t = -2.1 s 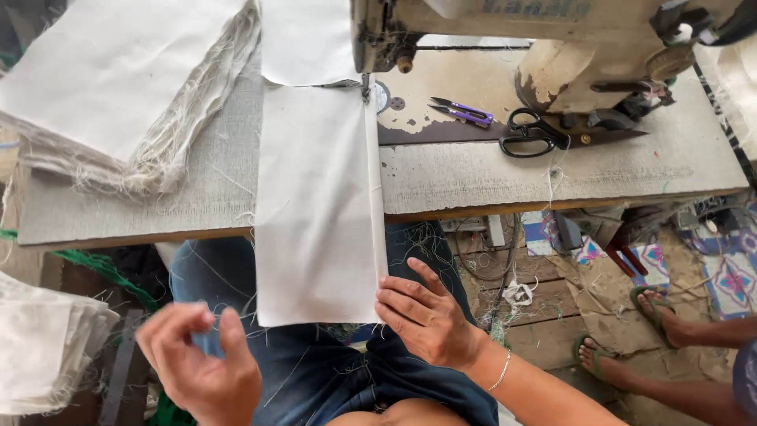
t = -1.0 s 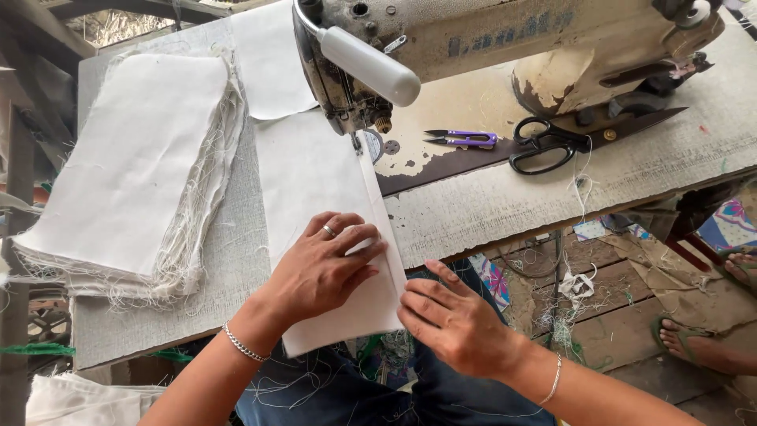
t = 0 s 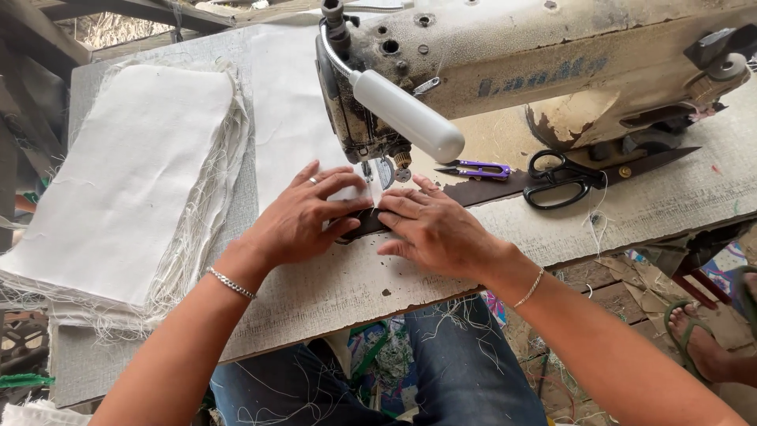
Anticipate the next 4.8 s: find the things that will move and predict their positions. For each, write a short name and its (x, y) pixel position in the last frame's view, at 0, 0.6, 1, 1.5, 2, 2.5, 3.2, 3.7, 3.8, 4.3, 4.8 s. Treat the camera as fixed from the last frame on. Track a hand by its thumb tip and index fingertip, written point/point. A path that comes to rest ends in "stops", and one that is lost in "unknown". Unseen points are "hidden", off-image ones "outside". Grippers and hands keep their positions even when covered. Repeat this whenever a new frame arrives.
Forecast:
white fabric piece: (302, 124) (291, 105) stops
white fabric piece: (124, 183) (124, 183) (124, 170) (310, 277) (348, 251) (344, 244) (344, 258) (344, 256) (343, 258) (336, 348) (335, 294)
left hand: (361, 222)/(371, 204) (192, 201)/(180, 194) (138, 193)/(150, 202) (304, 374)/(281, 335) (311, 334)/(307, 328) (289, 327)/(287, 317) (293, 346)/(299, 343) (268, 329)/(271, 317) (266, 332)/(273, 320) outside (370, 281)/(383, 249)
right hand: (376, 253)/(376, 217) (374, 235)/(377, 194) (375, 235)/(377, 194) (358, 370)/(324, 329) (422, 304)/(418, 301) (452, 272)/(436, 264) (459, 293)/(458, 291) (458, 269)/(457, 268) (457, 269)/(456, 270) (382, 289)/(379, 259) (378, 291)/(373, 241)

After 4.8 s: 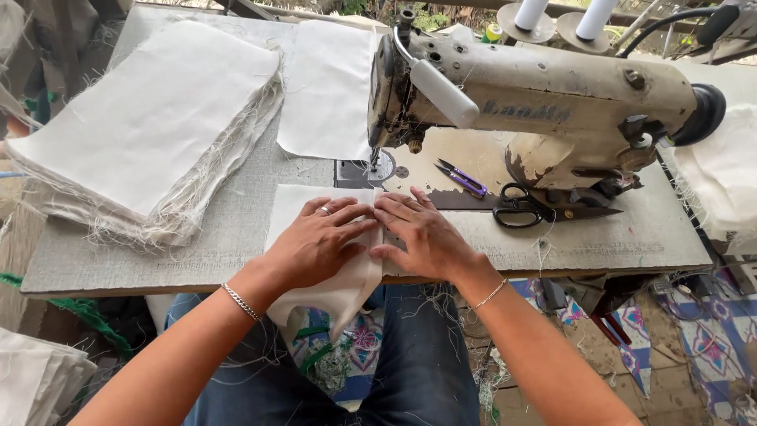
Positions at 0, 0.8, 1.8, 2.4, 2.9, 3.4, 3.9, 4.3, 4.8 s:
white fabric piece: (325, 254) (331, 244) (331, 281) (330, 271) (338, 277) (345, 268) (350, 217) (348, 171) (337, 118)
left hand: (362, 246)/(378, 224) (365, 209)/(378, 192) (400, 409)/outside (379, 366)/(368, 366) (381, 278)/(381, 258) (369, 294)/(388, 271) (368, 258)/(389, 243) (370, 251)/(388, 235) (360, 206)/(375, 198)
right hand: (368, 255)/(373, 215) (372, 214)/(374, 180) (383, 351)/(385, 362) (403, 375)/(399, 359) (400, 395)/(382, 379) (413, 385)/(393, 371) (398, 317)/(387, 309) (388, 265)/(379, 257) (374, 222)/(372, 196)

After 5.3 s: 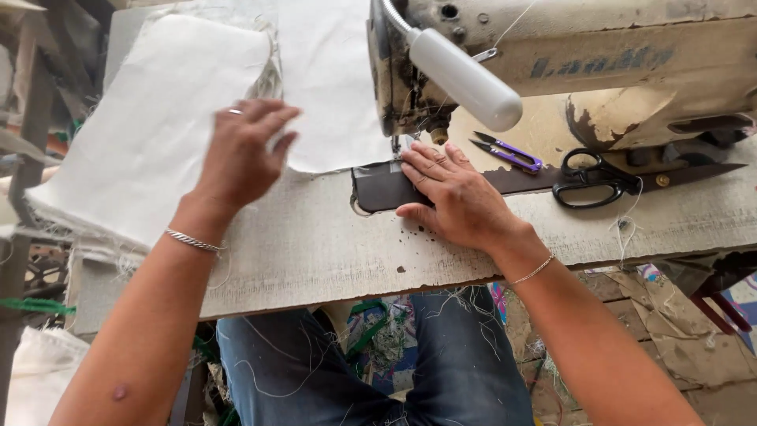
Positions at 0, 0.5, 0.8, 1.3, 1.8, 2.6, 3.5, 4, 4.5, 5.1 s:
white fabric piece: (148, 130) (165, 121) (165, 114) (271, 269) (392, 235) (369, 237) (370, 223) (352, 329) (357, 267) (356, 274)
left hand: (292, 140)/(296, 123) (195, 158)/(191, 161) (195, 152)/(193, 160) (300, 311)/(308, 304) (356, 308)/(372, 288) (367, 326)/(380, 303) (297, 286)/(303, 280) (362, 349)/(353, 346) (384, 245)/(402, 220) (382, 219)/(399, 197)
right hand: (395, 217)/(399, 167) (391, 212)/(399, 165) (393, 209)/(400, 163) (340, 306)/(295, 286) (463, 307)/(444, 284) (459, 282)/(454, 274) (489, 266)/(478, 259) (409, 248)/(401, 242) (392, 234)/(395, 207) (393, 209)/(392, 183)

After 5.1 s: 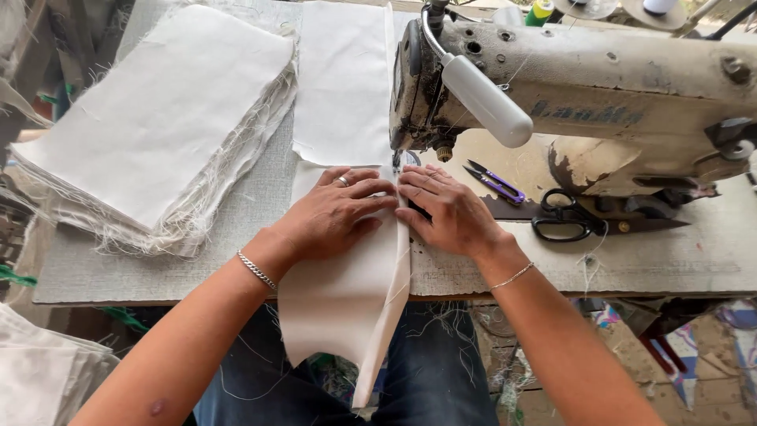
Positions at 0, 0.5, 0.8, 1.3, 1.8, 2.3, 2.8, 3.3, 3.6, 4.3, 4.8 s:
white fabric piece: (345, 270) (344, 256) (344, 257) (348, 289) (341, 284) (345, 296) (345, 281) (352, 264) (353, 229) (350, 134) (345, 79)
left hand: (379, 220)/(398, 201) (390, 346)/(368, 334) (385, 342)/(378, 338) (415, 404)/outside (398, 395)/(385, 396) outside (371, 291)/(390, 273) (382, 301)/(407, 281) (387, 287)/(406, 267) (383, 232)/(399, 219) (364, 161)/(376, 135)
right hand: (392, 211)/(395, 187) (426, 321)/(423, 322) (400, 331)/(395, 326) (403, 359)/(395, 358) outside outside/(399, 409) (420, 423)/(399, 405) (423, 393)/(404, 375) (422, 332)/(405, 319) (400, 238)/(399, 218) (392, 209)/(402, 174)

